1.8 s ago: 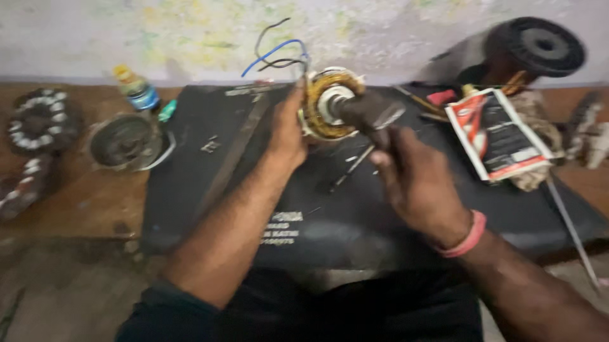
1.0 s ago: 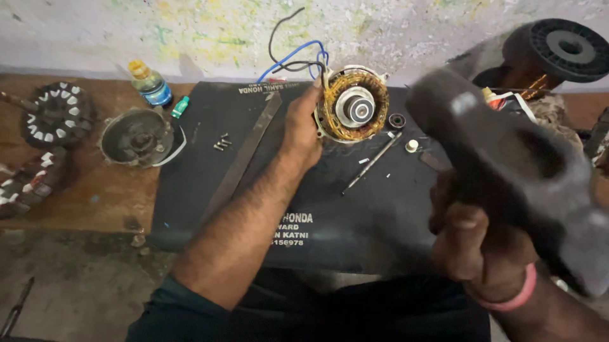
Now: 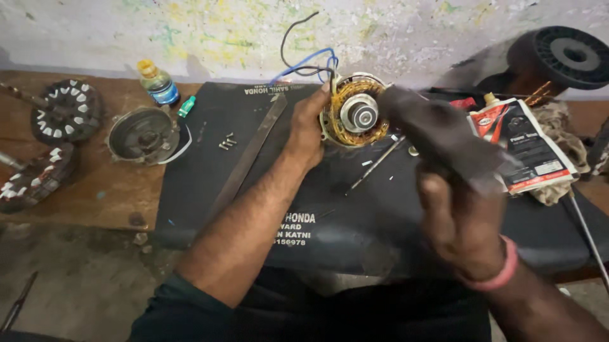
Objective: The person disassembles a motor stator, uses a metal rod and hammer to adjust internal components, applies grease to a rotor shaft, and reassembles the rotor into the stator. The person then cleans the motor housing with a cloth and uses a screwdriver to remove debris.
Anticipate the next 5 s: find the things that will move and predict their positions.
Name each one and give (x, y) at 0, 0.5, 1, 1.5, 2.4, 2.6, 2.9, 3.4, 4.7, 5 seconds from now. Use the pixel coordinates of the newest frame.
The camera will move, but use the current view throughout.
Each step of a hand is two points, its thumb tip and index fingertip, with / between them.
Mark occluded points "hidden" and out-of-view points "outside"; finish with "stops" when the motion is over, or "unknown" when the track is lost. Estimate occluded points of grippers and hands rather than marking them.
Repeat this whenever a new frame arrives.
hammer with wooden handle: (447, 141) (407, 142) (393, 140) (393, 144) (388, 142) (403, 166) (418, 160) (463, 164) (485, 161) (485, 161)
motor stator assembly with copper windings and wires: (357, 111) (352, 110) (365, 110) (366, 115) (358, 118) (361, 115) (362, 122) (366, 139) (342, 132) (342, 129)
left hand: (325, 88)/(346, 85) (321, 87)/(345, 87) (325, 86)/(350, 87) (325, 88)/(349, 87) (330, 90)/(351, 94) (330, 92)/(351, 94) (335, 95)/(352, 95) (359, 122)/(357, 121) (351, 116)/(348, 98) (344, 107)/(349, 98)
right hand: (435, 180)/(428, 133) (414, 173)/(414, 136) (402, 169)/(401, 143) (397, 162)/(400, 130) (397, 161)/(397, 135) (405, 176)/(407, 144) (425, 180)/(433, 168) (466, 187)/(479, 177) (361, 136)/(367, 145) (363, 140)/(372, 137)

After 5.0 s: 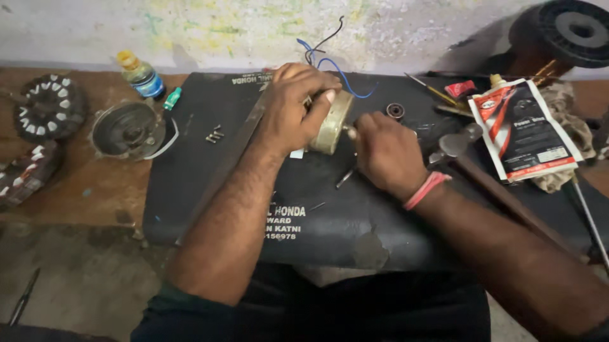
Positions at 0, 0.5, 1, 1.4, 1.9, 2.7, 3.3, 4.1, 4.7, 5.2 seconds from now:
motor stator assembly with copper windings and wires: (328, 121) (327, 122) (332, 117) (338, 121) (341, 122) (330, 122) (330, 122) (325, 129) stops
left hand: (329, 97)/(334, 87) (327, 97)/(336, 89) (324, 90)/(331, 84) (338, 97)/(343, 88) (342, 101)/(343, 90) (296, 107)/(301, 106) (305, 116)/(302, 121) (298, 118)/(295, 121) stops
right hand: (351, 132)/(360, 129) (349, 126)/(359, 144) (352, 124)/(357, 115) (356, 156)/(347, 145) (354, 152)/(348, 137) (363, 137)/(360, 127) (363, 136)/(376, 132) (354, 142)/(361, 139) (349, 134)/(353, 159) (361, 149)/(361, 139)

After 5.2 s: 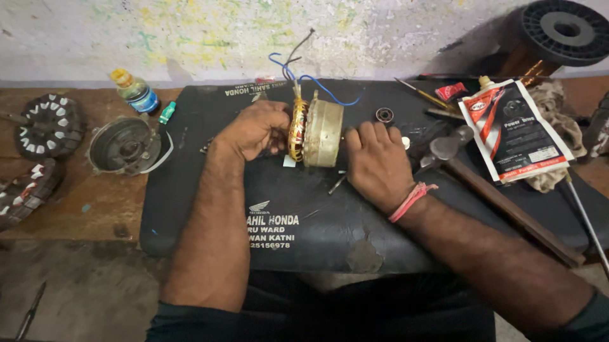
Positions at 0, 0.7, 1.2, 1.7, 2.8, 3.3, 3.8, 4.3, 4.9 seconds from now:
motor stator assembly with copper windings and wires: (317, 133) (322, 133) (324, 131) (323, 134) (323, 126) (322, 127) (329, 122) stops
left hand: (291, 124)/(291, 127) (294, 128)/(295, 125) (296, 127)/(296, 125) (279, 101)/(281, 104) (300, 103)/(304, 109) (298, 122)/(309, 112) (301, 99)/(310, 103) (300, 97)/(307, 92) (302, 96)/(308, 87)
right hand: (355, 152)/(354, 143) (349, 164)/(344, 149) (349, 153)/(359, 145) (357, 151)/(356, 118) (356, 102)/(358, 121) (354, 111)/(340, 101) (361, 100)/(345, 120) (360, 101)/(343, 120) (359, 102)/(340, 115)

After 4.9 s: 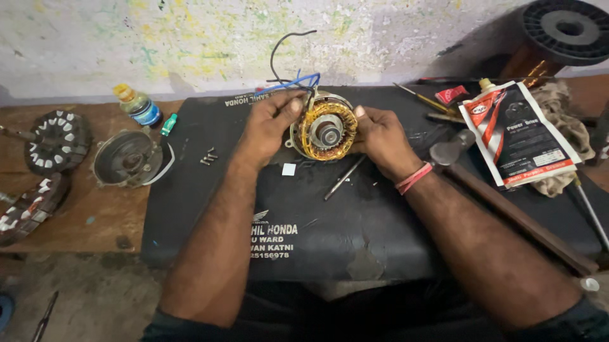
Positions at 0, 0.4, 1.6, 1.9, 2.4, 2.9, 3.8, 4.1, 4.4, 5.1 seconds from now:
round metal motor end cover: (128, 160) (128, 160) (128, 160) (128, 160) (128, 160) (128, 160) (128, 160) (128, 160) (141, 152) (186, 126)
left hand: (300, 102)/(306, 94) (302, 107)/(306, 96) (287, 112)/(294, 99) (297, 121)/(299, 92) (298, 126)/(300, 98) (291, 126)/(297, 98) (302, 131)/(300, 96) (290, 137)/(276, 112) (164, 149)/(147, 136) (195, 176)/(192, 170)
right hand: (356, 106)/(339, 119) (358, 105)/(339, 118) (357, 117)/(359, 115) (364, 110)/(363, 106) (362, 107)/(365, 107) (358, 109)/(362, 113) (360, 108)/(367, 116) (364, 107)/(359, 97) (359, 107)/(358, 98) (371, 93)/(373, 86)

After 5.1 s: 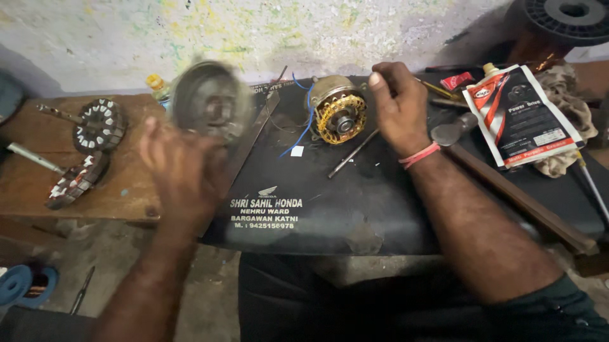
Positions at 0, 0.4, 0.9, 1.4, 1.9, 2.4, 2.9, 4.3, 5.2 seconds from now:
round metal motor end cover: (211, 103) (367, 94) (383, 73) (375, 93) (358, 116) (362, 114) (356, 116) (310, 158) (308, 158)
red, black and white grease pouch: (521, 116) (521, 116) (521, 116) (521, 116) (521, 116) (521, 116) (521, 116) (535, 105) (515, 81)
left hand: (218, 148)/(215, 143) (344, 141)/(351, 132) (347, 133)/(360, 108) (356, 141)/(343, 112) (346, 150)/(347, 137) (349, 147)/(344, 139) (347, 146)/(344, 142) (284, 184)/(291, 162) (282, 181)/(293, 170)
right hand: (375, 77)/(378, 71) (441, 54)/(385, 56) (413, 73)/(390, 59) (409, 81)/(383, 70) (391, 88)/(364, 86) (377, 138)/(373, 113) (365, 141)/(365, 115) (491, 95)/(526, 54) (529, 40)/(541, 27)

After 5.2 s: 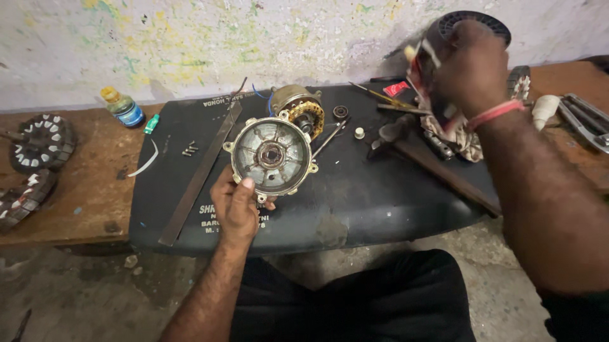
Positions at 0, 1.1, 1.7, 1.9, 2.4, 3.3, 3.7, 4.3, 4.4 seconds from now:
round metal motor end cover: (271, 156) (293, 155) (337, 145) (343, 149) (331, 154) (331, 158) (333, 156) (331, 153) (328, 153)
red, black and white grease pouch: (436, 85) (366, 101) stops
dirty beige cloth rag: (459, 136) (503, 59) (400, 147) (402, 150) (408, 127) (408, 135) (409, 138) (400, 135) (399, 135)
left hand: (249, 179)/(258, 168) (275, 180)/(271, 165) (331, 175)/(320, 153) (325, 168)/(323, 149) (312, 159)/(329, 128) (318, 167)/(329, 133) (319, 167)/(328, 132) (319, 168)/(335, 137) (318, 166)/(337, 140)
right hand: (442, 54)/(449, 44) (532, 23)/(545, 17) (370, 163)/(375, 155) (356, 171)/(360, 164) (436, 92)/(444, 85) (404, 179)/(414, 167) (387, 190)/(393, 181) (335, 200)/(335, 159) (334, 205)/(329, 158)

